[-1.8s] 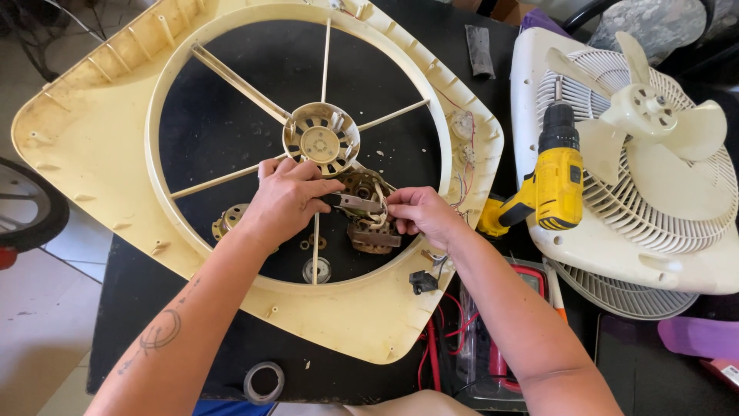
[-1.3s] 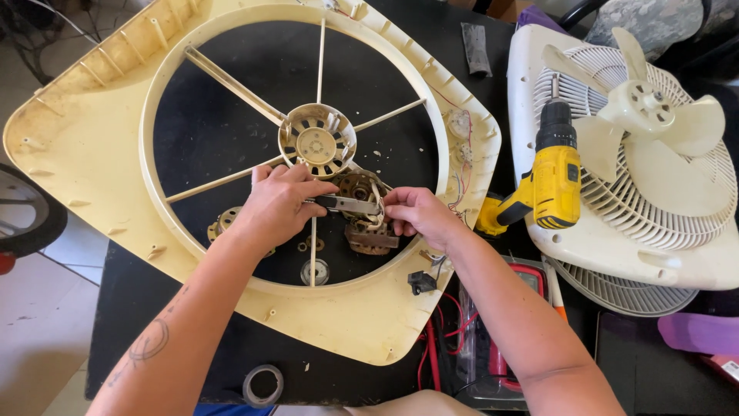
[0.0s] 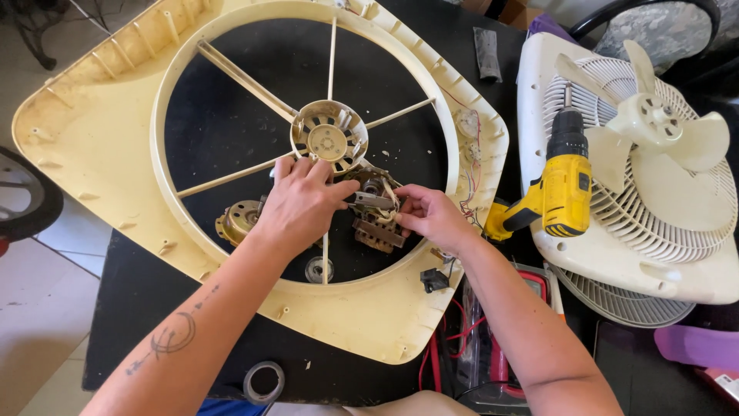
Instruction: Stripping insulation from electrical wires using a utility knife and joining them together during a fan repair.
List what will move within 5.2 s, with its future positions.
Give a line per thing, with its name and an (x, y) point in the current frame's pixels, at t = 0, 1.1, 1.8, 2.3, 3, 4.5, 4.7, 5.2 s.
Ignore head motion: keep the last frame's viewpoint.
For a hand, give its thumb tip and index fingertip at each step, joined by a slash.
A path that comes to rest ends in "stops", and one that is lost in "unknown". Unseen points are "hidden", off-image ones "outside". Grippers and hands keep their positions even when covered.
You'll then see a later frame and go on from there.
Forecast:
silver utility knife: (335, 194) (322, 208) (327, 217) (324, 222) (325, 214) (324, 207) (323, 207) (317, 203)
left hand: (348, 204)/(352, 189) (337, 219)/(332, 231) (337, 231)/(334, 238) (336, 235)/(332, 243) (337, 221)/(336, 218) (333, 217)/(334, 210) (333, 217)/(335, 209) (332, 210)/(332, 207)
right hand: (395, 219)/(388, 194) (381, 209)/(384, 207) (389, 203)/(389, 205) (387, 206)/(389, 208) (393, 208)/(393, 210) (398, 203)/(392, 208) (388, 211)/(392, 209) (394, 208)/(394, 208)

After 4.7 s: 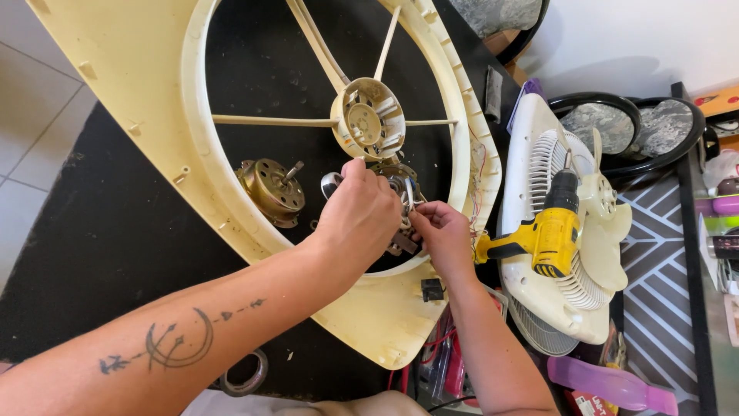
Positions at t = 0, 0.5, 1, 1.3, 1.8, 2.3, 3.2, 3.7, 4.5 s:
left hand: (374, 210)/(374, 202) (378, 203)/(374, 198) (377, 207)/(378, 194) (375, 209)/(373, 197) (375, 208)/(368, 205) (373, 200)/(375, 190) (376, 200)/(379, 191) (379, 190)/(375, 186) (380, 201)/(361, 197)

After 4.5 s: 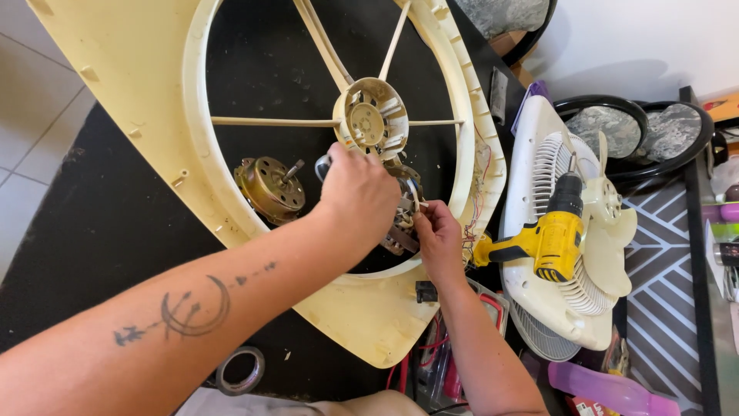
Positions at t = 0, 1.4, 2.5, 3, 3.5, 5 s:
silver utility knife: (363, 187) (357, 196) (370, 196) (368, 183) (381, 200) (380, 180)
left hand: (382, 201)/(362, 197) (368, 209)/(364, 201) (373, 205)/(366, 207) (377, 193)/(366, 199) (388, 215)/(379, 221) (387, 191)/(375, 198)

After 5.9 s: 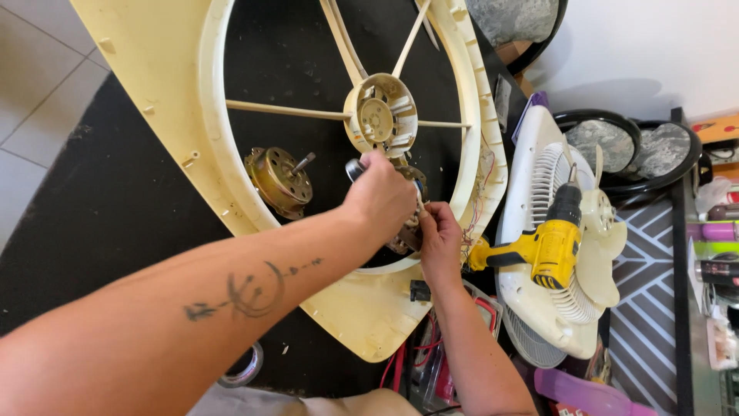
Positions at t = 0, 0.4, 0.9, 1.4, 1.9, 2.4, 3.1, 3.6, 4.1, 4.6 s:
silver utility knife: (383, 188) (377, 187) (347, 182) (293, 216) (166, 306) (180, 353) (208, 331) stops
bunch of white-sleeved motor wires: (418, 203) (416, 203) (414, 202) (413, 202) (407, 201) (401, 200) (405, 204) (413, 194) (407, 198) (412, 202)
left hand: (391, 204)/(379, 205) (383, 201)/(369, 204) (358, 179)/(346, 186) (339, 241)/(315, 207) (200, 318)/(182, 295) (200, 309)/(207, 311) (391, 258)/(398, 244) (410, 212)/(405, 211) (405, 231)/(397, 233) (403, 227)/(403, 221)
right hand: (423, 211)/(417, 217) (420, 213)/(415, 217) (421, 211)/(416, 213) (426, 210)/(416, 208) (419, 218)/(414, 202) (410, 212)/(402, 213) (406, 209)/(407, 214) (410, 198)/(410, 205) (397, 203)/(395, 209) (417, 205)/(415, 216)

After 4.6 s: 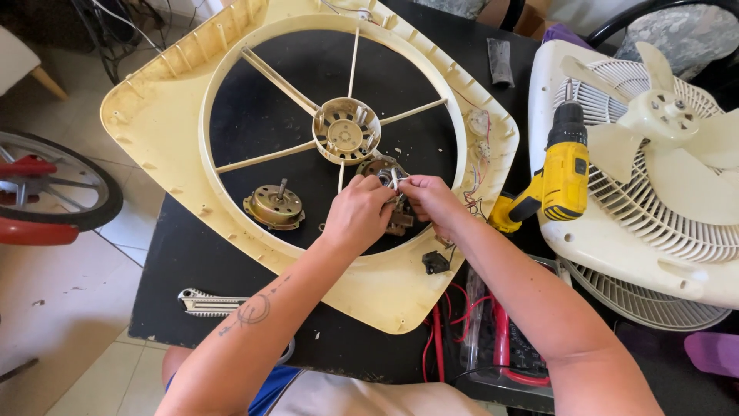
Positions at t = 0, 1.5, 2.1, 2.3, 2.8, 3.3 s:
left hand: (391, 206)/(389, 201) (389, 187)/(395, 177) (379, 172)/(382, 170) (371, 172)/(374, 160) outside (324, 363)/(314, 354)
right hand: (395, 184)/(397, 193) (400, 172)/(400, 172) (402, 177)/(402, 172) (406, 184)/(403, 169) (541, 298)/(522, 319) (598, 374)/(591, 368)

